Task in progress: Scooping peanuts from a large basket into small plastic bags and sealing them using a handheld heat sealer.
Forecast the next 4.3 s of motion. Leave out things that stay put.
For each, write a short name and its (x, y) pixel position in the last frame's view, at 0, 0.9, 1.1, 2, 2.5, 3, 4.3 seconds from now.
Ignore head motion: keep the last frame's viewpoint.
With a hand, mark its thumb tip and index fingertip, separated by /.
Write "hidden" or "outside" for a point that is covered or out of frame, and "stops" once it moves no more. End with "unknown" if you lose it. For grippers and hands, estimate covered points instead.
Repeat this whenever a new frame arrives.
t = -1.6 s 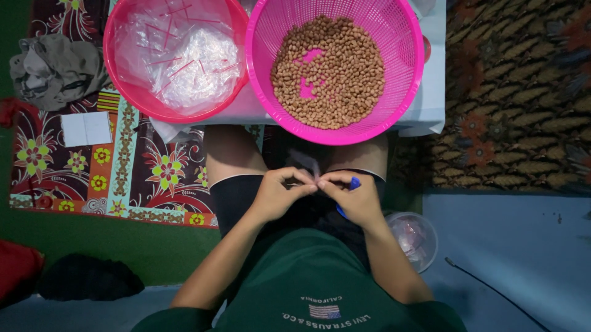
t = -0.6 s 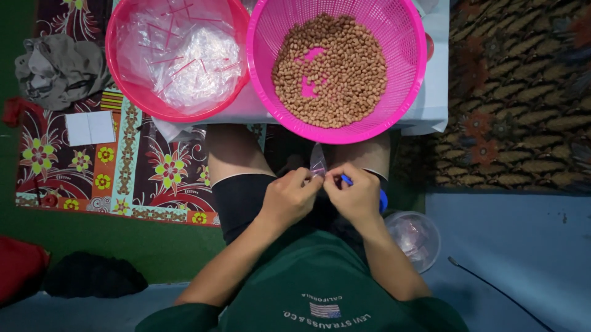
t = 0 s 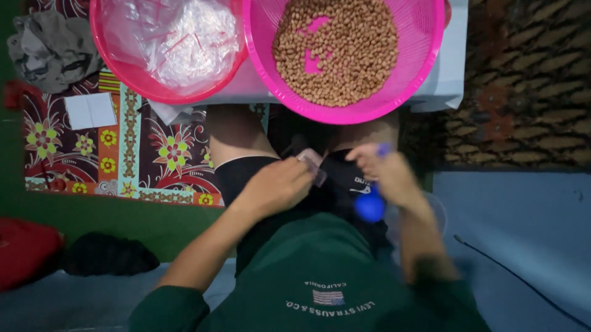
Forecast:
blue plastic ladle: (374, 189) (339, 86) (346, 89) (384, 75) (348, 85) (411, 223) (361, 190)
small clear zip bag: (312, 166) (275, 143) (277, 144) (290, 71) (301, 67) (324, 114) (323, 178)
left hand: (311, 180)/(309, 177) (268, 148)/(268, 145) (273, 148)/(271, 146) (285, 73)/(282, 54) (301, 78)/(288, 56) (312, 116)/(308, 109) (320, 182)/(322, 182)
right hand: (371, 181)/(356, 159) (359, 108)/(363, 97) (370, 103)/(370, 98) (423, 106)/(423, 97) (373, 144)/(383, 138) (523, 279)/(500, 250) (328, 189)/(329, 173)

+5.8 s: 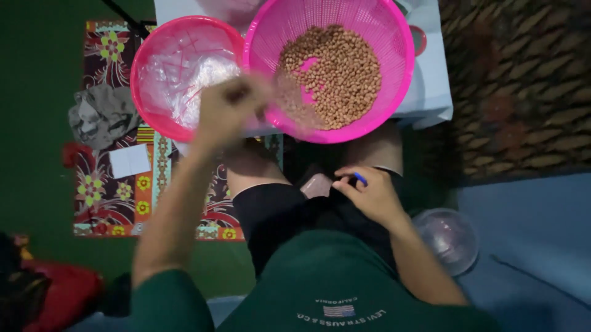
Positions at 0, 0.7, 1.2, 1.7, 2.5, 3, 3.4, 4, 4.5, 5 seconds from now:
blue plastic ladle: (361, 179) (385, 212) (374, 206) (362, 192) (365, 196) (358, 192) (354, 186) (353, 180) (353, 180) (373, 197)
small clear zip bag: hidden hidden hidden (220, 104) (329, 179) (317, 172) (319, 184) (322, 173) (321, 181) (320, 182)
left hand: (267, 93)/(266, 92) (227, 98)/(220, 74) (211, 95)/(215, 95) (220, 99)/(215, 91) (319, 179)/(315, 170) (311, 174)/(310, 172) (313, 190)/(312, 178) (323, 188)/(323, 188) (319, 187)/(321, 188) (320, 198)/(322, 189)
right hand: (338, 187)/(338, 175) (337, 222)/(339, 212) (339, 236)/(344, 227) (340, 203)/(334, 187) (337, 178)/(341, 175) (336, 184)/(338, 175) (333, 184)/(326, 179) (328, 187)/(333, 183) (333, 187)/(336, 187) (333, 193)/(339, 193)

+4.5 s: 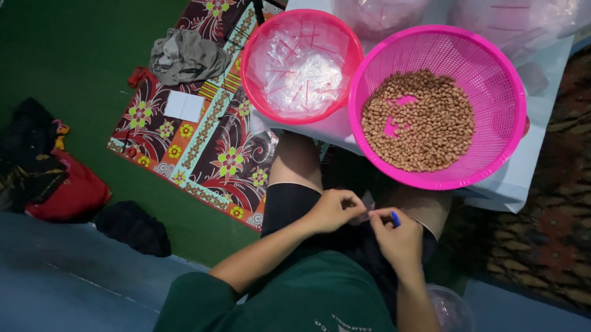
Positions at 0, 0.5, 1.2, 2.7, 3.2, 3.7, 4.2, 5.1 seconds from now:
blue plastic ladle: (396, 219) (408, 245) (462, 241) (453, 139) (450, 138) (471, 199) (437, 245) (436, 240)
small clear zip bag: (365, 207) (361, 207) (343, 198) (374, 116) (389, 115) (394, 118) (405, 216) (380, 216)
left hand: (360, 211)/(361, 213) (355, 222)/(360, 215) (334, 204)/(335, 198) (375, 124)/(376, 120) (382, 121)/(388, 100) (392, 125)/(391, 121) (407, 214)/(413, 204) (376, 216)/(371, 213)
right hand: (374, 218)/(376, 219) (370, 223)/(375, 226) (563, 277)/(502, 236) (478, 173)/(476, 163) (466, 189)/(473, 176) (519, 287)/(493, 252) (400, 219)/(401, 214) (390, 221)/(390, 223)

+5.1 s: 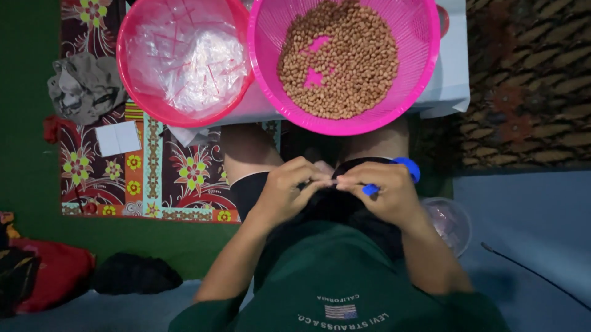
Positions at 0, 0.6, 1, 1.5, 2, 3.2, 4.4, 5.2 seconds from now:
blue plastic ladle: (390, 180) (385, 189) (388, 197) (386, 198) (385, 197) (369, 181) (355, 167) (372, 182)
small clear zip bag: hidden hidden hidden hidden (210, 63) (324, 152) (315, 153) (319, 171)
left hand: (327, 182)/(322, 182) (272, 27)/(267, 3) (243, 50)/(230, 26) (225, 82)/(225, 77) (223, 52)/(216, 54) (307, 164)/(306, 159) (324, 178)/(319, 172) (316, 186)/(316, 182)
right hand: (341, 182)/(342, 184) (339, 188)/(339, 167) (342, 196)/(342, 179) (337, 198)/(336, 183) (338, 196)/(336, 183) (342, 157)/(353, 147) (320, 176)/(326, 167) (331, 172)/(337, 176)

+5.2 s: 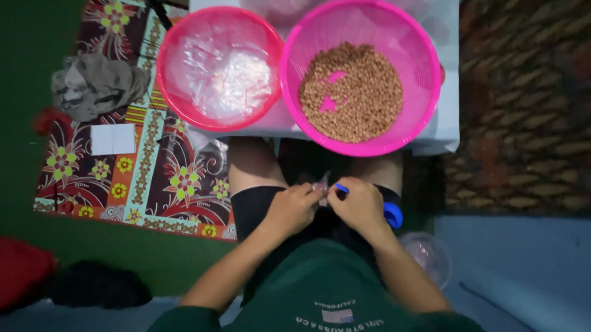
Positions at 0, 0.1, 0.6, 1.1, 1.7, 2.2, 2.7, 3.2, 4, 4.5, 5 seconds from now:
blue plastic ladle: (369, 203) (370, 205) (419, 222) (343, 99) (338, 109) (347, 117) (378, 116) (383, 113) (387, 112) (355, 116) (392, 202)
small clear zip bag: (321, 186) (321, 189) (310, 168) (284, 156) (293, 157) (289, 156) (307, 128) (313, 115) (313, 107) (315, 102) (341, 182)
left hand: (318, 200)/(318, 196) (318, 204)/(318, 194) (291, 176)/(297, 171) (268, 167)/(268, 158) (277, 164)/(278, 164) (273, 165)/(273, 166) (289, 131)/(292, 133) (311, 121)/(305, 117) (307, 113)/(307, 101) (311, 113)/(304, 94) (339, 180)/(337, 173)
right hand: (333, 189)/(338, 193) (332, 191)/(339, 195) (480, 240)/(433, 205) (356, 125)/(357, 109) (352, 130)/(348, 120) (369, 132)/(360, 124) (402, 134)/(393, 125) (407, 133)/(399, 123) (415, 143)/(413, 128) (378, 169)/(382, 156) (361, 203)/(367, 179)

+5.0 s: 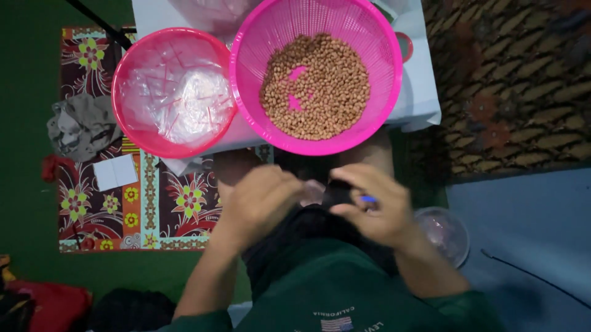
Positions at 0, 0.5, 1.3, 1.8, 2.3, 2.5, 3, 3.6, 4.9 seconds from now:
blue plastic ladle: (368, 200) (341, 196) (348, 200) (353, 188) (364, 188) (370, 186) (388, 205) (386, 214) (347, 207)
small clear zip bag: (311, 192) (305, 197) (303, 200) (315, 195) hidden hidden hidden hidden hidden
small clear zip bag: hidden hidden hidden hidden hidden hidden hidden (202, 113) (310, 190)
left hand: (309, 190)/(305, 184) (298, 201)/(298, 198) (304, 199)/(303, 198) (306, 201)/(309, 190) outside (188, 38)/(173, 16) (197, 115)/(186, 96) (205, 108)/(197, 107) (301, 196)/(289, 182)
right hand: (337, 207)/(339, 181) (314, 197)/(314, 197) (312, 199)/(311, 201) (323, 199)/(325, 185) (343, 195)/(343, 188) (348, 193)/(347, 187) (337, 204)/(343, 193) (340, 215)/(342, 201) (329, 186)/(325, 183)

